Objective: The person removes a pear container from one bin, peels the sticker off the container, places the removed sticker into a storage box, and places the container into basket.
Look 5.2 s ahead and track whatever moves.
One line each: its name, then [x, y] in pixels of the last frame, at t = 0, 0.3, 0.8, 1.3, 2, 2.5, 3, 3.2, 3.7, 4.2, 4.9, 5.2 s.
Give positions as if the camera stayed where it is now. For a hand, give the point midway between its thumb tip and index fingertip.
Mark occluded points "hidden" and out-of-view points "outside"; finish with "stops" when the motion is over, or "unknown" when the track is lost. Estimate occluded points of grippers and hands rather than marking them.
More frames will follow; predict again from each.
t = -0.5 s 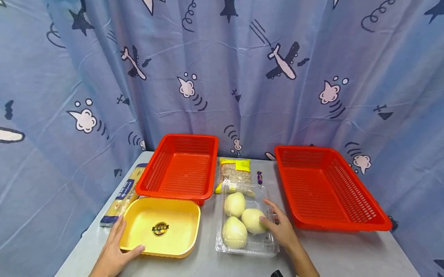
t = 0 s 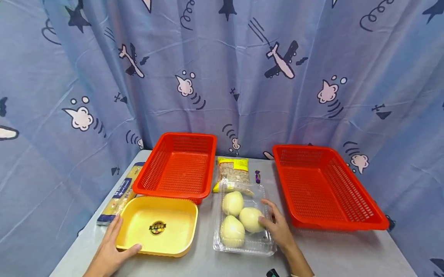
left hand: [139, 228] [138, 227] [136, 218] [140, 209] [162, 200] [189, 196] [211, 196] [219, 198] [235, 201] [241, 204] [239, 207] [240, 208]

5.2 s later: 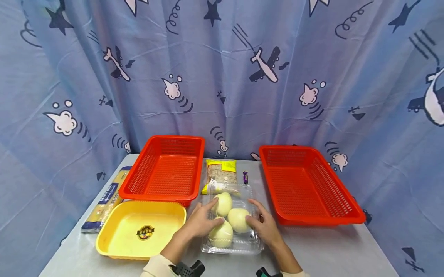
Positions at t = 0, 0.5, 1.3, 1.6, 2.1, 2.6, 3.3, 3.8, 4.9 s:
clear plastic container of pears: [233, 219] [233, 216] [222, 196] [210, 184] [191, 166] [176, 161] [169, 163] [168, 169] hidden
left hand: [228, 207] [229, 208] [216, 187] [205, 176] [185, 160] [172, 155] [166, 160] [165, 165] unknown
right hand: [255, 208] [256, 207] [244, 187] [233, 175] [212, 157] [197, 152] [189, 158] [188, 164] unknown

